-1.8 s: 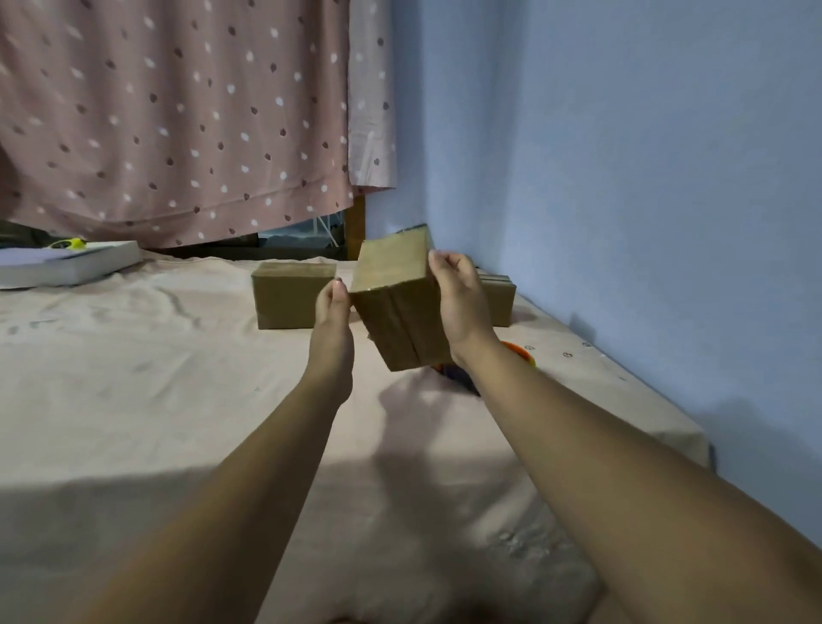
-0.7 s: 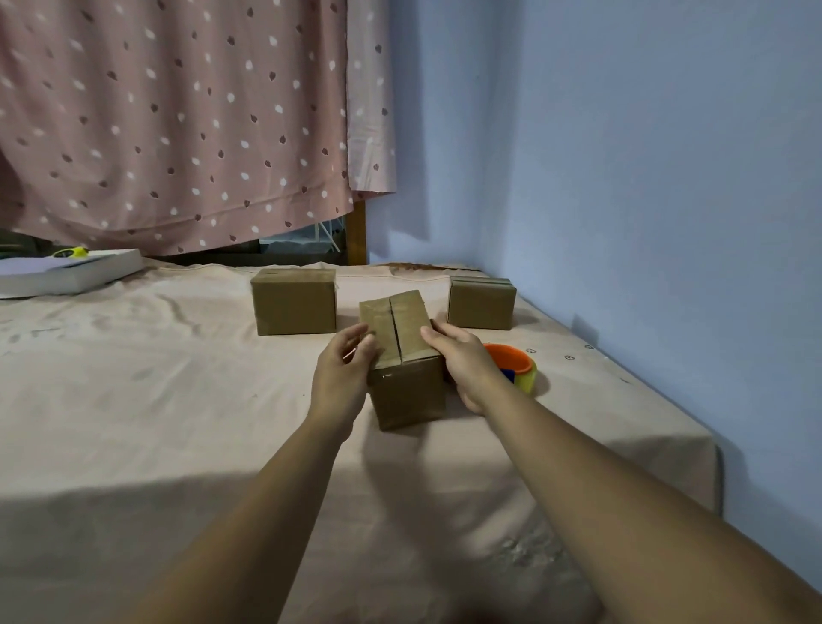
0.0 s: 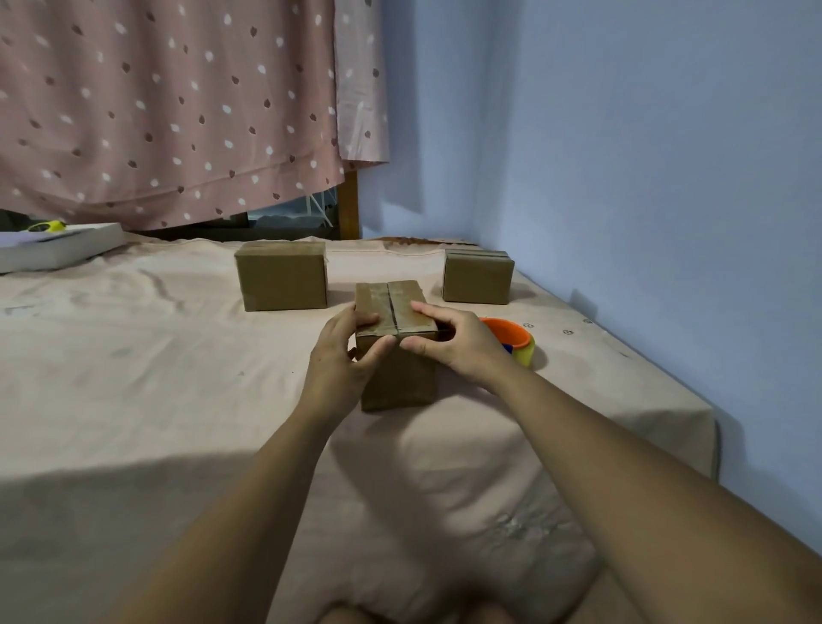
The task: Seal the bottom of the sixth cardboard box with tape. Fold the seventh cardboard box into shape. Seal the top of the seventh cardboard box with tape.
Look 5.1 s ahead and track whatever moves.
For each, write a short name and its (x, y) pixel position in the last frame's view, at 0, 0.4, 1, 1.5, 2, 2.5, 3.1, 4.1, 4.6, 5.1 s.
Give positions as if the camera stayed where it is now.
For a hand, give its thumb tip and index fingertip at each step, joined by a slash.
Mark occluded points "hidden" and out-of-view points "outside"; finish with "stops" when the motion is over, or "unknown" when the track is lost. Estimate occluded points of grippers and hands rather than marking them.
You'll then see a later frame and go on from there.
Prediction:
small brown cardboard box: (396, 345) (391, 338) (388, 325) stops
blue and orange tape dispenser with tape roll: (506, 342) (506, 342) (473, 339) (496, 281) (490, 293) (497, 303) (503, 352) (515, 292) (505, 287) (495, 313)
left hand: (388, 335)/(379, 318) (382, 322)/(372, 308) (377, 304)/(366, 300) (453, 288)/(453, 257) (481, 263)/(474, 260) (477, 213)/(463, 200) (402, 203)/(387, 220) (320, 279)/(304, 289) (325, 305)/(323, 317) (335, 325)/(341, 335)
right hand: (399, 336)/(410, 297) (413, 320)/(424, 291) (464, 356)/(479, 348) (484, 282)/(487, 285) (487, 269)/(468, 284) (477, 331)/(479, 304) (473, 344)/(521, 302) (543, 291)/(531, 253) (539, 285)/(525, 247) (519, 313)/(513, 277)

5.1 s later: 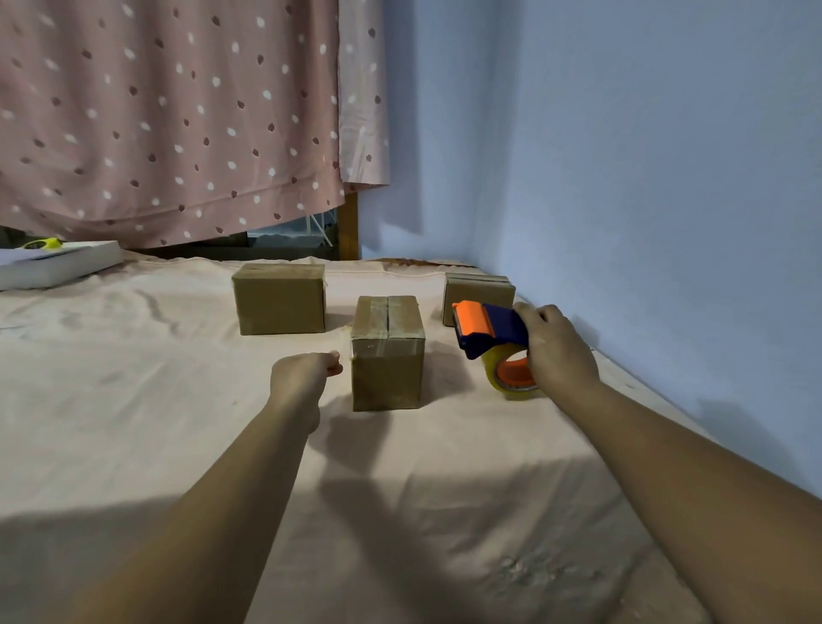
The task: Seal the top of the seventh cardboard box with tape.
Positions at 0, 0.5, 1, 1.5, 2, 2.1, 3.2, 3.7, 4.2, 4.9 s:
small brown cardboard box: (388, 352) (388, 352) (388, 352) (401, 352) (405, 353) (404, 353) (388, 343) (367, 350) (360, 352) (359, 344)
blue and orange tape dispenser with tape roll: (500, 344) (495, 352) (494, 354) (501, 351) (508, 351) (510, 350) (504, 346) (462, 355) (455, 342) (495, 316)
left hand: (334, 353)/(340, 364) (348, 356)/(351, 365) (369, 331)/(341, 303) (386, 359)/(326, 319) (395, 361)/(393, 299) (391, 354)/(389, 317) (416, 356)/(401, 327) (386, 361)/(375, 327) (390, 354)/(408, 303) (396, 368)/(395, 338)
right hand: (524, 342)/(517, 305) (521, 353)/(511, 317) (513, 362)/(509, 318) (525, 355)/(516, 318) (532, 355)/(525, 316) (534, 358)/(529, 317) (517, 353)/(517, 315) (479, 340)/(449, 310) (470, 337)/(442, 297) (511, 302)/(487, 291)

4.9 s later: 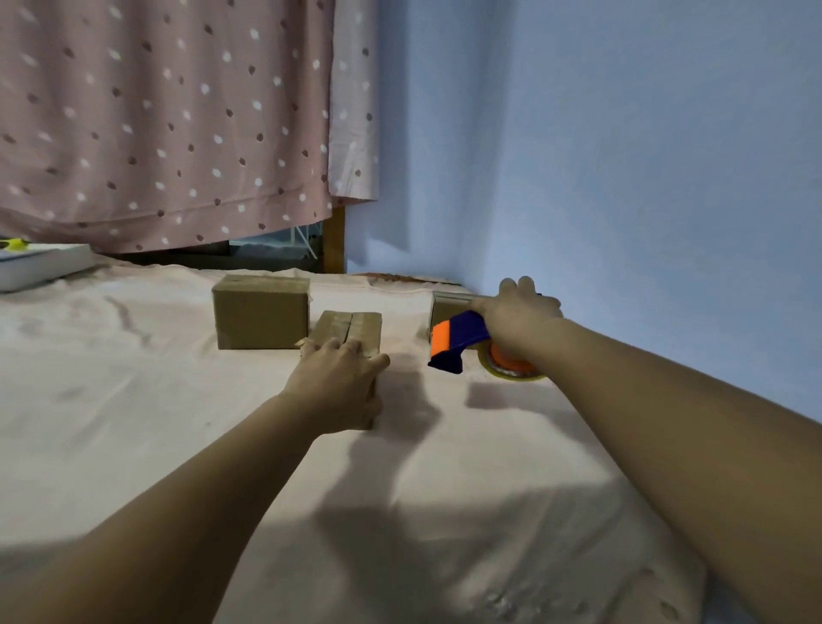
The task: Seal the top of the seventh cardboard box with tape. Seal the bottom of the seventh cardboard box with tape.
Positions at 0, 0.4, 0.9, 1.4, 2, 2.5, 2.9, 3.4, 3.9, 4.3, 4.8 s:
blue and orange tape dispenser with tape roll: (485, 340) (474, 397) (475, 410) stops
left hand: (382, 390)/(382, 358) (377, 381)/(381, 359) (385, 378)/(409, 317) (338, 332)/(347, 329) (311, 381)/(341, 349) (320, 370)/(336, 353) (330, 366)/(336, 355) (338, 374)/(335, 358) (325, 370)/(338, 353) (331, 385)/(338, 355) (322, 361)/(340, 347)
right hand: (500, 325)/(476, 312) (499, 385)/(502, 388) (469, 412)/(475, 401) (375, 349)/(370, 346) (385, 344)/(369, 349) (384, 346)/(367, 349) (385, 346)/(369, 348) (384, 347)/(368, 349) (385, 348)/(368, 350) (385, 349)/(369, 351) (392, 343)/(369, 351)

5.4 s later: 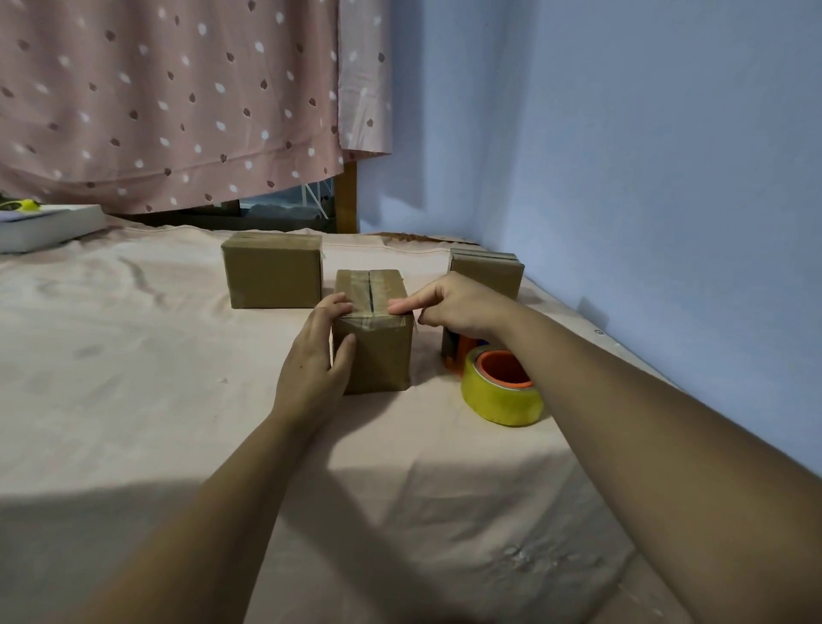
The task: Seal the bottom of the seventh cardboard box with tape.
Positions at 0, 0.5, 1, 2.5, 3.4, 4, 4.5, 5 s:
small brown cardboard box: (372, 331) (373, 331) (372, 333) (372, 335) (374, 336) (378, 335) (376, 335) (359, 357)
left hand: (351, 336)/(352, 308) (349, 336)/(350, 309) (349, 337)/(350, 308) (342, 277)/(354, 307) (376, 316)/(355, 319) (373, 329)/(356, 311) (349, 311)/(362, 303) (386, 324)/(392, 317)
right hand: (425, 320)/(386, 313) (417, 323)/(388, 311) (407, 323)/(385, 309) (393, 295)/(388, 308) (386, 318)/(387, 309) (388, 328)/(388, 310) (398, 327)/(389, 310) (397, 338)/(395, 311)

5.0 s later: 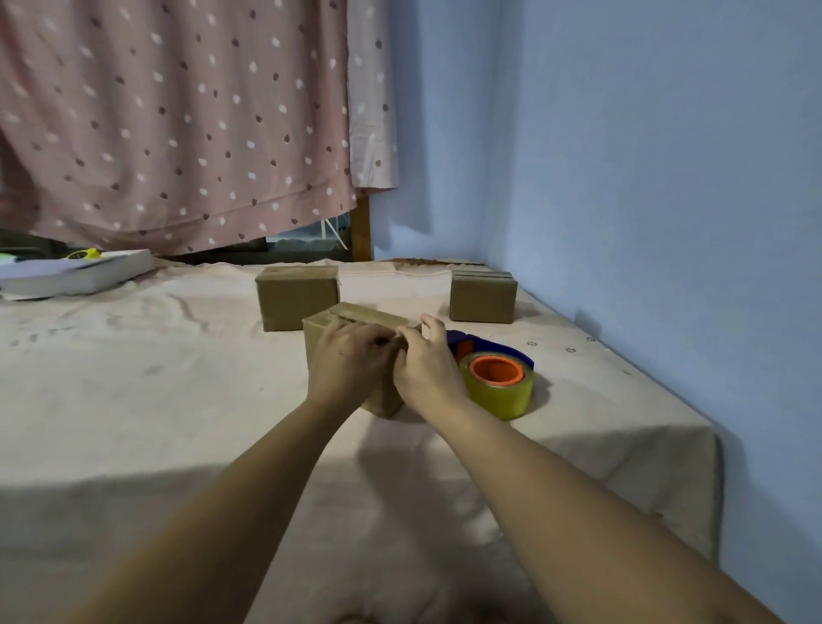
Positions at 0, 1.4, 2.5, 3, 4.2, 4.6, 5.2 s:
blue and orange tape dispenser with tape roll: (493, 372) (493, 372) (467, 319) (449, 308) (425, 304) (439, 307) (432, 322)
left hand: (389, 335)/(394, 329) (378, 342)/(376, 316) (470, 296)/(431, 270) (389, 290)/(378, 286) (338, 305)/(330, 311) (334, 322)/(328, 329) (329, 337)/(329, 339)
right hand: (399, 345)/(397, 325) (453, 330)/(449, 297) (480, 322)/(497, 301) (466, 312)/(484, 269) (443, 297)/(437, 251) (467, 304)/(450, 263) (463, 314)/(440, 273)

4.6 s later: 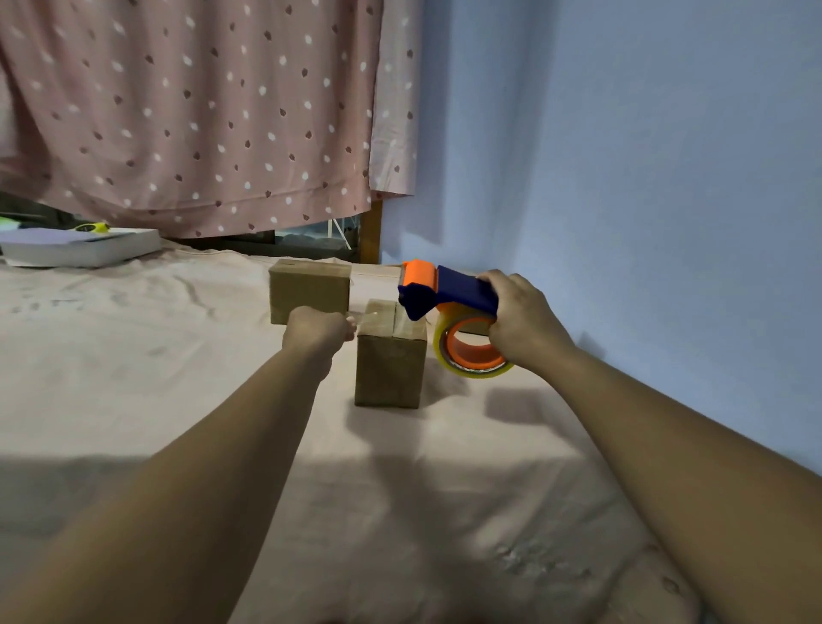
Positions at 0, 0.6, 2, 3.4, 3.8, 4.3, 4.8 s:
blue and orange tape dispenser with tape roll: (460, 316) (450, 330) (451, 351) (465, 344) (474, 348) (498, 349) (500, 368)
left hand: (350, 320)/(344, 327) (343, 335)/(344, 337) (378, 351)/(348, 315) (397, 357)/(391, 330) (393, 351)/(389, 334) (401, 346)/(387, 336) (399, 347)/(385, 334)
right hand: (487, 316)/(473, 274) (480, 326)/(461, 282) (474, 358)/(463, 315) (490, 359)/(479, 319) (503, 351)/(479, 316) (525, 361)/(506, 325) (528, 373)/(507, 336)

